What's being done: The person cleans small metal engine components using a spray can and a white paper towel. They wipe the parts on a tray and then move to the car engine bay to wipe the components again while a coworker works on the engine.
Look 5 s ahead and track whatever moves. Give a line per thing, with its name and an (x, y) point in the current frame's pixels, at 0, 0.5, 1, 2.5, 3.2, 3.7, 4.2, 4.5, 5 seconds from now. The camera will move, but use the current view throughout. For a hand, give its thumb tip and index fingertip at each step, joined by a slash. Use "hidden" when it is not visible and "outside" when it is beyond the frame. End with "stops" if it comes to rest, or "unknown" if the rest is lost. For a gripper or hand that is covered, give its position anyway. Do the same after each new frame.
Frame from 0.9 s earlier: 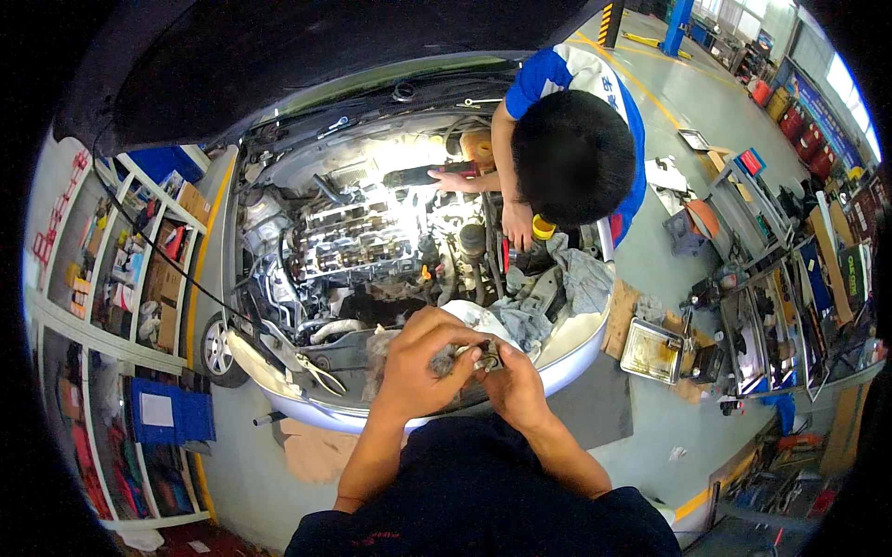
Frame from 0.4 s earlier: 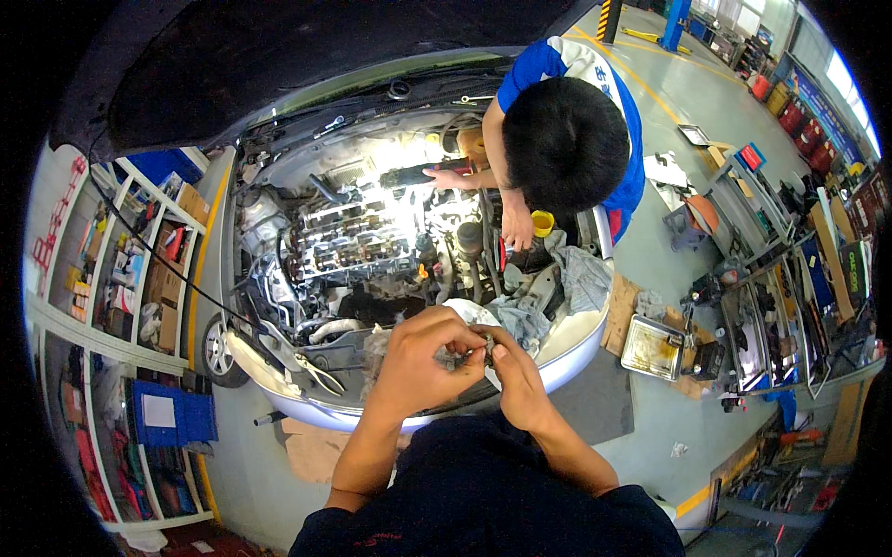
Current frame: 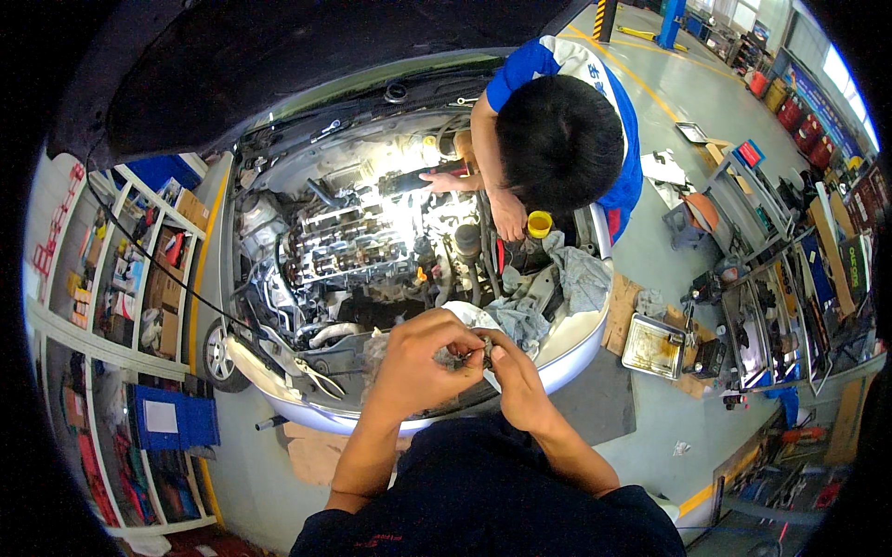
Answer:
small metal camshaft bearing cap: (486, 352) (485, 353) (486, 356) (489, 339) (510, 336) (548, 349) (520, 332) (496, 333) (485, 326)
white paper towel: (468, 315) (468, 315) (468, 315) (468, 315) (468, 315) (455, 315) (465, 251) (459, 254) (466, 274)
left hand: (475, 356)/(474, 343) (473, 355)/(473, 342) (474, 357)/(473, 344) (441, 333)/(439, 331) (379, 386)/(372, 383) (470, 359)/(463, 368) (472, 335)/(469, 323) (474, 332)/(473, 319) (464, 307)/(454, 312)
right hand: (496, 347)/(470, 333) (492, 347)/(466, 335) (492, 348)/(465, 340) (518, 323)/(467, 322) (541, 323)/(496, 319) (573, 343)/(536, 337) (553, 321)/(510, 313) (525, 326)/(489, 309) (513, 322)/(481, 302)

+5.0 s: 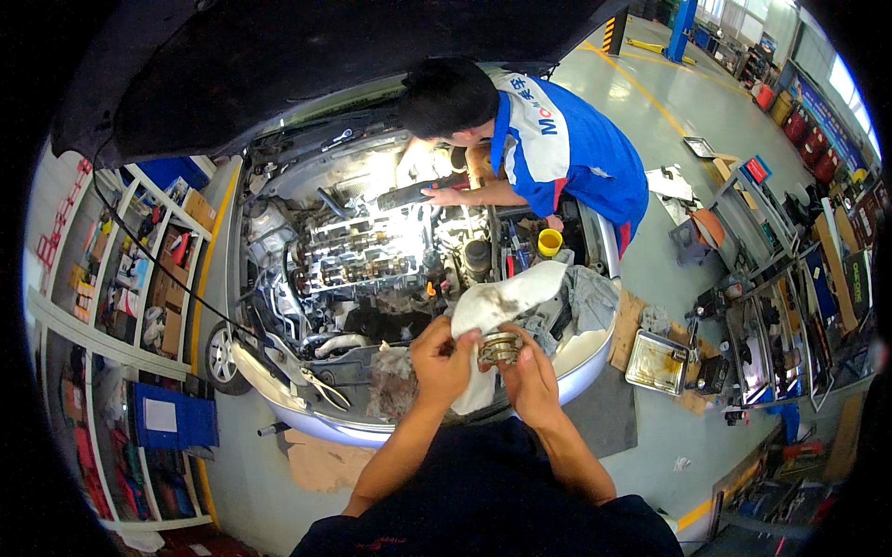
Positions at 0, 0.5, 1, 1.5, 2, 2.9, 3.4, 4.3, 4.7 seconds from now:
small metal camshaft bearing cap: (499, 348) (503, 350) (499, 359) (449, 352) (391, 385) (410, 401) (429, 394) (425, 403) (422, 405)
white paper towel: (495, 313) (486, 303) (434, 404) (337, 440) (278, 437) (232, 415) (281, 393) stops
left hand: (478, 328)/(467, 332) (476, 340)/(476, 330) (502, 358)/(482, 347) (429, 356)/(422, 348) (357, 388)/(361, 381) (365, 402)/(366, 395) (413, 384)/(407, 383) (410, 399)/(406, 387) (409, 402)/(404, 392)
right hand: (527, 346)/(495, 323) (529, 339)/(488, 327) (514, 349)/(487, 343) (455, 344)/(435, 337) (392, 373)/(380, 371) (424, 389)/(401, 380) (446, 394)/(431, 366) (443, 409)/(432, 372) (439, 412)/(431, 374)

